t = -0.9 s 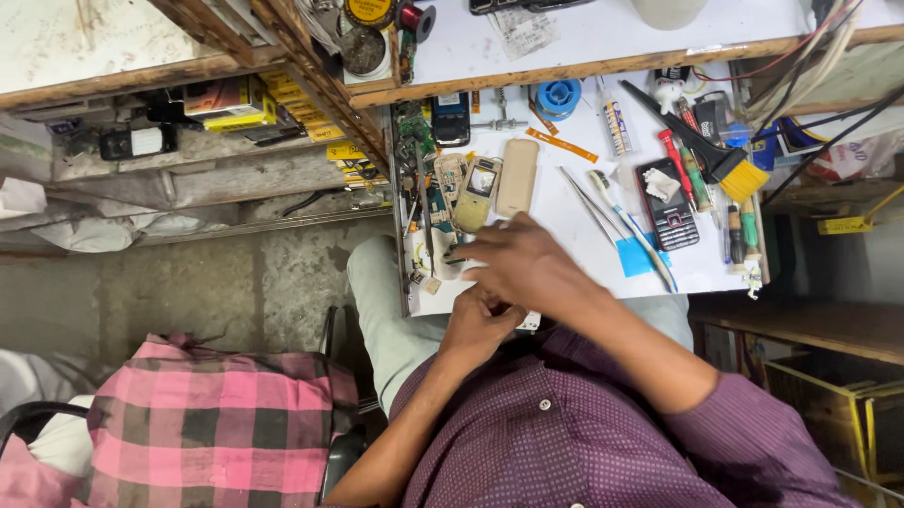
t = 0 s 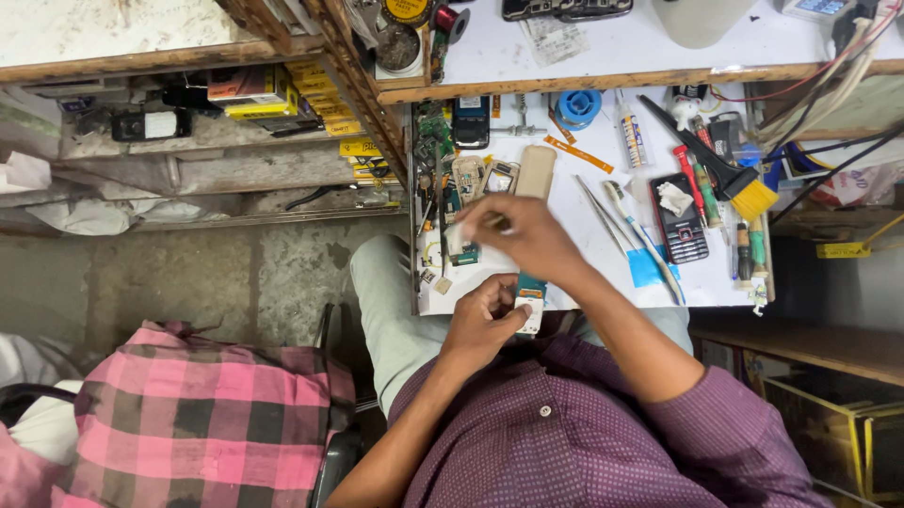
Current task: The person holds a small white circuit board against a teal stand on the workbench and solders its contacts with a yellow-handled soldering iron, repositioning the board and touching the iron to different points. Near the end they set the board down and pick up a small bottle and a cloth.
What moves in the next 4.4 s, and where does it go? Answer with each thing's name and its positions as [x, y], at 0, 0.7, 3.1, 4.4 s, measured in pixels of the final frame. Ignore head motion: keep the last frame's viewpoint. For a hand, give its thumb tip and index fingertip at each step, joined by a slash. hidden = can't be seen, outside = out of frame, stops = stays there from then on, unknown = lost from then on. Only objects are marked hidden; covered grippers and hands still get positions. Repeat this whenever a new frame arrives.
teal and white circuit board: [530, 302] [540, 294] [560, 273] [549, 276]
small white cloth: [477, 224] [547, 219] hidden [570, 275]
left hand: [528, 309]/[522, 291] [538, 308]/[536, 284] [554, 282]/[556, 254] [546, 285]/[544, 257]
right hand: [462, 229]/[461, 223] [563, 203]/[556, 192] unknown

